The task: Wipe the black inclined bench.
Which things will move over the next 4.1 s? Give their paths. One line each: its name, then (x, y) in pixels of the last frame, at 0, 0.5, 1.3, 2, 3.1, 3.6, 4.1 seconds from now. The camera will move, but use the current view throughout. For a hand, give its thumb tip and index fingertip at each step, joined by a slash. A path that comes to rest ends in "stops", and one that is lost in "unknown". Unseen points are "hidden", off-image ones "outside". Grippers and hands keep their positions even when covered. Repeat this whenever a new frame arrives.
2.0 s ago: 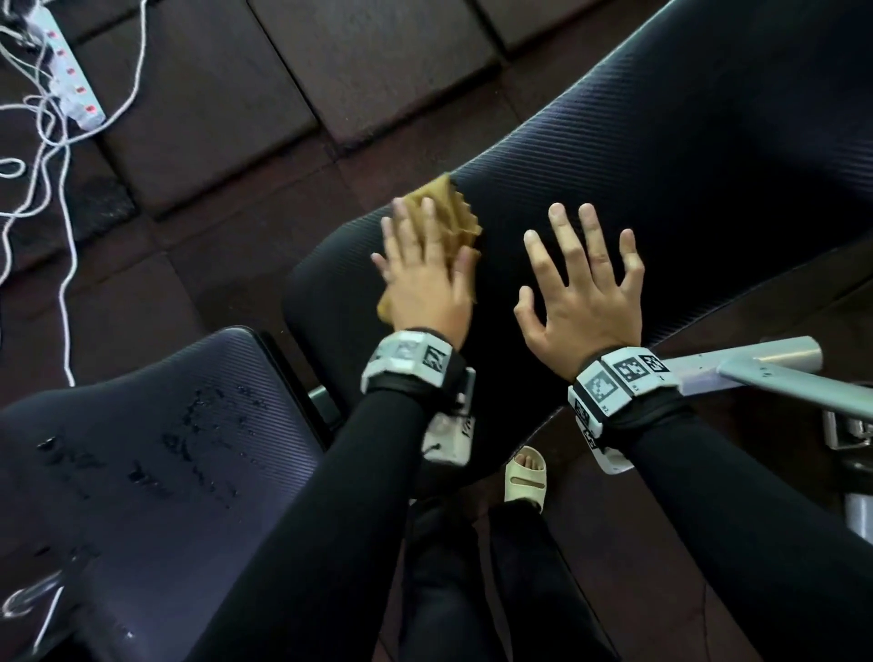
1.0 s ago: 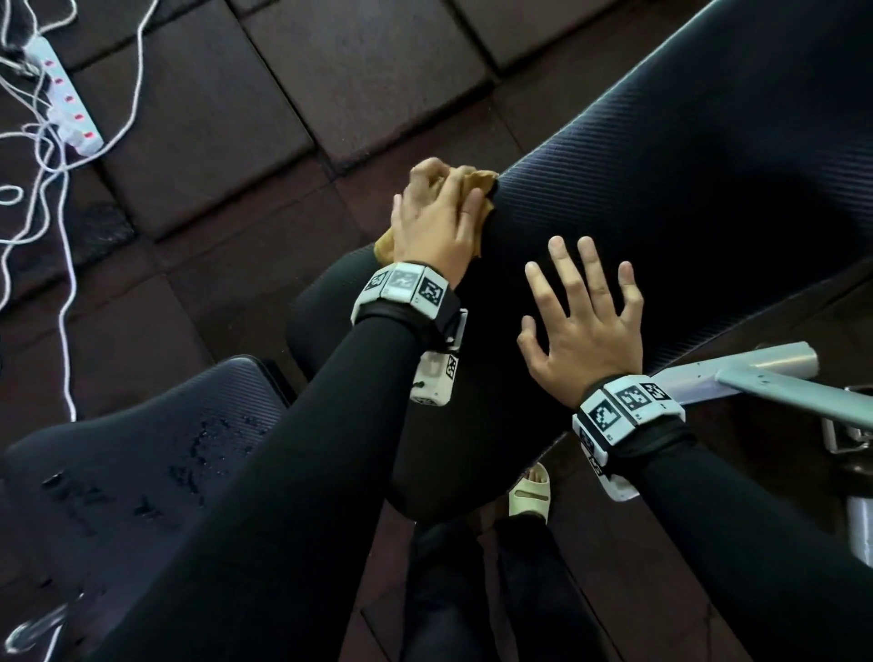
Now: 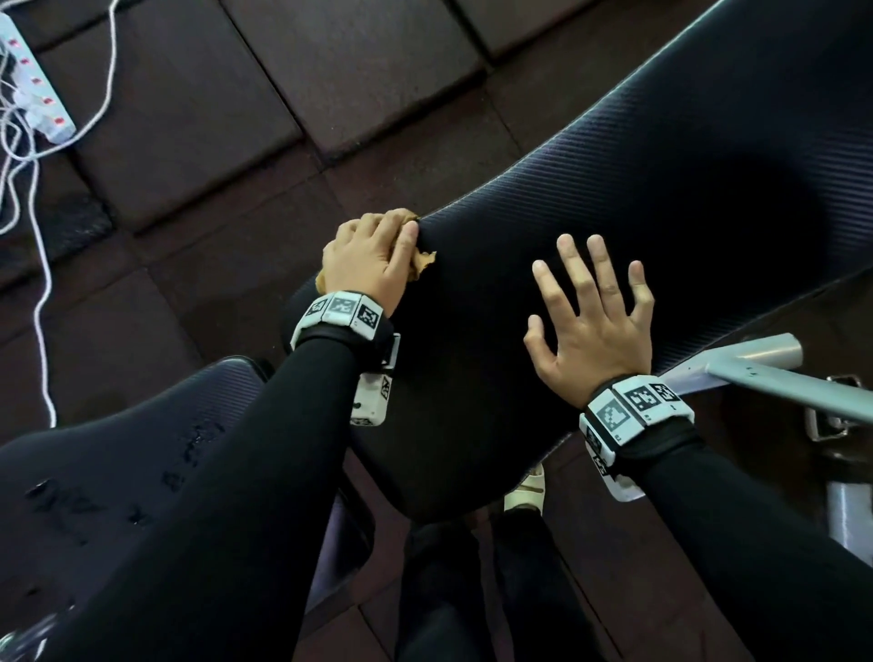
mustard yellow cloth: (406, 252) (328, 297) (375, 451) (422, 502) (494, 368) (642, 323) (613, 380)
left hand: (407, 226)/(410, 216) (311, 276)/(313, 268) (335, 412)/(317, 406) (385, 489)/(356, 463) (417, 427)/(394, 385) (420, 432)/(394, 386) (416, 444)/(390, 382)
right hand: (538, 309)/(545, 257) (537, 311)/(544, 257) (539, 311)/(545, 257) (552, 321)/(565, 262) (467, 398)/(460, 351) (627, 323)/(658, 272) (578, 375)/(691, 357)

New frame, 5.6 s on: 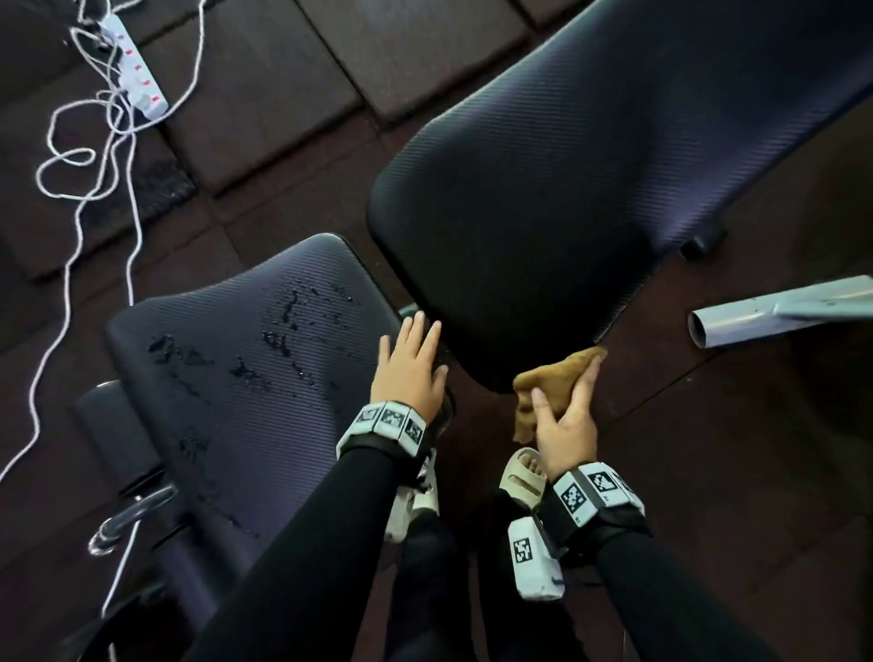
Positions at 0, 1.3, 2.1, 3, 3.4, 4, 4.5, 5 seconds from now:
mustard yellow cloth: (550, 386) (394, 378) (384, 418) (386, 398) (339, 274) (336, 323) (266, 334) (279, 271)
left hand: (445, 362)/(437, 316) (302, 459)/(270, 422) (300, 458)/(265, 423) stops
right hand: (536, 387)/(600, 354) (392, 417)/(385, 365) (385, 462)/(373, 415) (357, 422)/(390, 363) (321, 281)/(327, 233) (357, 353)/(326, 328) (305, 375)/(263, 355) (301, 311)/(266, 280)

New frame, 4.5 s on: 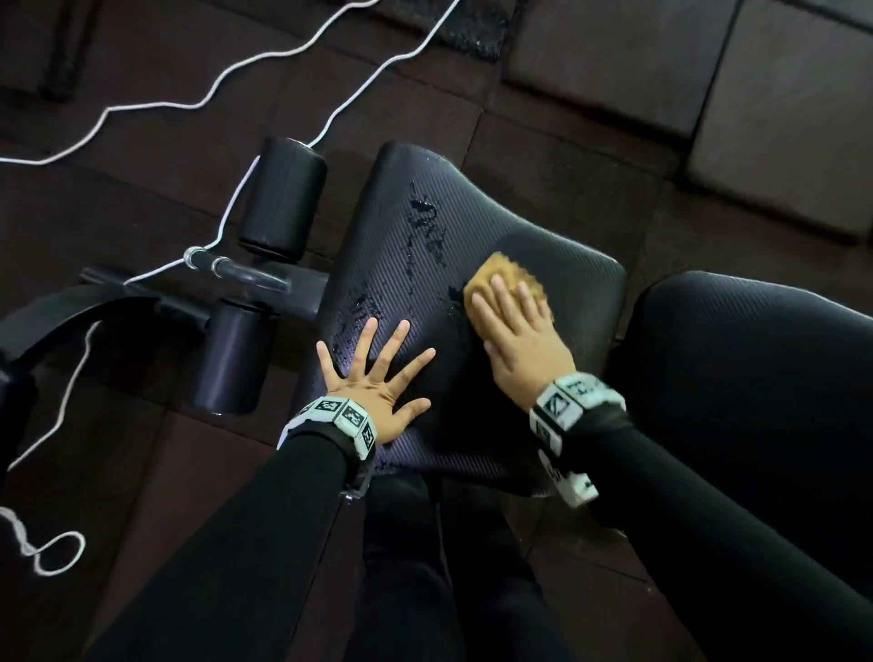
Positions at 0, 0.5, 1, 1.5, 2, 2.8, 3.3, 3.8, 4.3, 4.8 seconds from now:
mustard yellow cloth: (501, 289) (561, 255) (546, 326) (532, 241) (399, 221) (393, 246) (448, 203) (472, 337) (423, 288) (434, 422)
left hand: (427, 400)/(429, 348) (427, 399)/(430, 347) (416, 399)/(386, 329) (403, 412)/(330, 340) (406, 414)/(333, 341) (406, 413)/(332, 339) (405, 414)/(333, 341) (402, 411)/(330, 341) (316, 417)/(298, 381) (310, 433)/(293, 399)
right hand: (491, 349)/(479, 300) (538, 299)/(541, 248) (532, 370)/(531, 317) (517, 278)/(517, 226) (404, 276)/(380, 233) (403, 299)/(372, 266) (450, 249)/(426, 207) (474, 391)/(456, 352) (420, 339)/(398, 295) (455, 479)/(419, 446)

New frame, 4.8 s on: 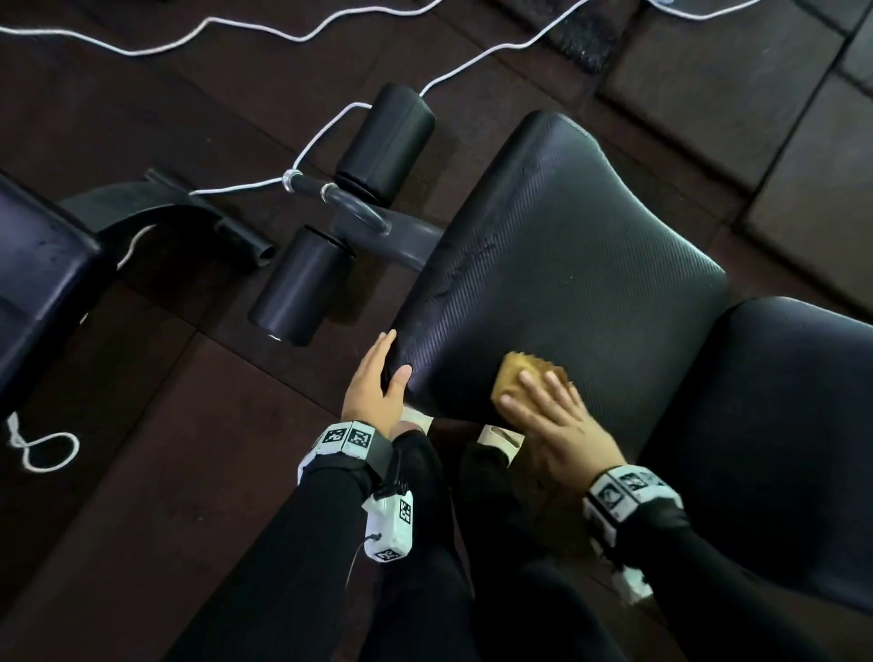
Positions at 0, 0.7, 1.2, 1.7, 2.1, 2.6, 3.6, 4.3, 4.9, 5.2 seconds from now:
mustard yellow cloth: (528, 381) (505, 381) (465, 328) (401, 337) (403, 348) (467, 205) (516, 131) (563, 152) (665, 257) (627, 230)
left hand: (402, 366)/(390, 330) (403, 368)/(390, 329) (382, 383)/(367, 355) (393, 394)/(371, 365) (392, 392)/(371, 366) (372, 343)/(379, 350) (394, 322)/(390, 335) stops
right hand: (540, 437)/(509, 400) (511, 436)/(487, 390) (458, 379)/(440, 337) (387, 384)/(371, 362) (405, 397)/(387, 373) (460, 238)/(446, 223) (502, 166)/(490, 156) (545, 122)/(543, 101) (656, 229)/(654, 214) (620, 191)/(620, 170)

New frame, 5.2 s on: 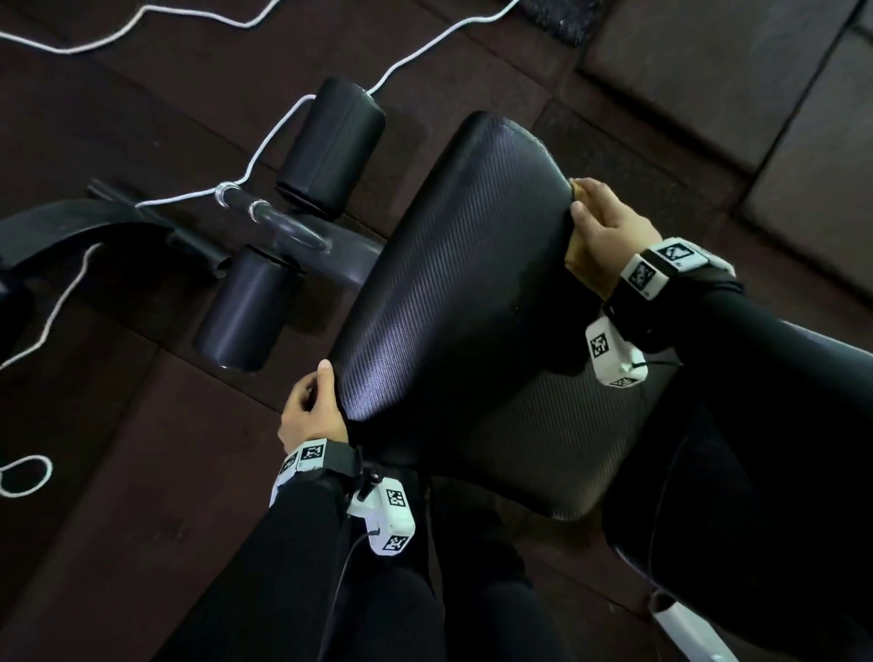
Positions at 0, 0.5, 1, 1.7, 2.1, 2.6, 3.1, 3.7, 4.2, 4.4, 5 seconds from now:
mustard yellow cloth: (584, 248) (666, 314) (597, 472) (574, 510) (580, 453) (522, 438) (504, 432) (472, 474) (416, 457) (346, 438) (352, 474)
left hand: (319, 362)/(328, 376) (359, 372)/(326, 351) (364, 375)/(326, 348) (363, 375)/(327, 346) (365, 376)/(327, 347) (485, 441)/(436, 395) (513, 463)/(482, 425) (476, 469)/(434, 466) (423, 453)/(386, 457) (343, 439)/(309, 439) (364, 481)/(346, 470)
right hand: (573, 205)/(574, 178) (674, 276)/(681, 264) (624, 437)/(644, 429) (596, 486)/(619, 473) (553, 465)/(592, 428) (573, 439)/(582, 390) (597, 422)/(604, 370) (598, 422)/(606, 370) (600, 423)/(608, 370) (601, 423)/(607, 370) (582, 432)/(589, 384)

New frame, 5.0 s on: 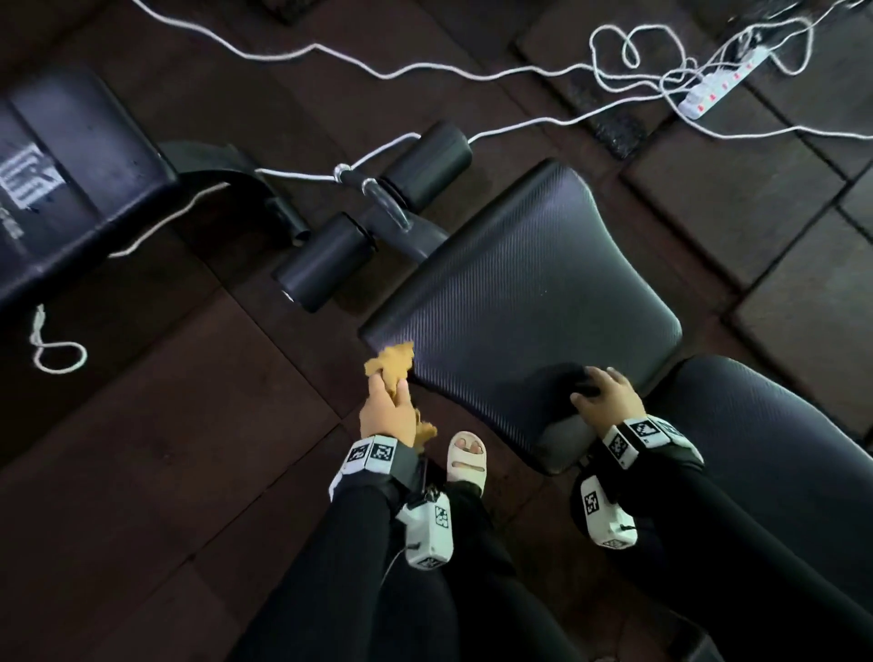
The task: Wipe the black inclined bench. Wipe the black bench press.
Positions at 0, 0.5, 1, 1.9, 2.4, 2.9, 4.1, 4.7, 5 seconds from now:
mustard yellow cloth: (393, 371) (411, 353) (403, 376) outside outside outside (44, 214) (117, 181) (50, 214)
left hand: (400, 379)/(383, 376) (407, 374)/(408, 338) (416, 400)/(414, 358) (7, 439)/outside outside outside (18, 240)/(7, 217) stops
right hand: (573, 398)/(585, 367) (527, 407)/(526, 367) (567, 427)/(558, 368) (286, 363)/(271, 312) outside outside (27, 238)/(17, 212) (102, 183)/(99, 155) (29, 235)/(19, 209)

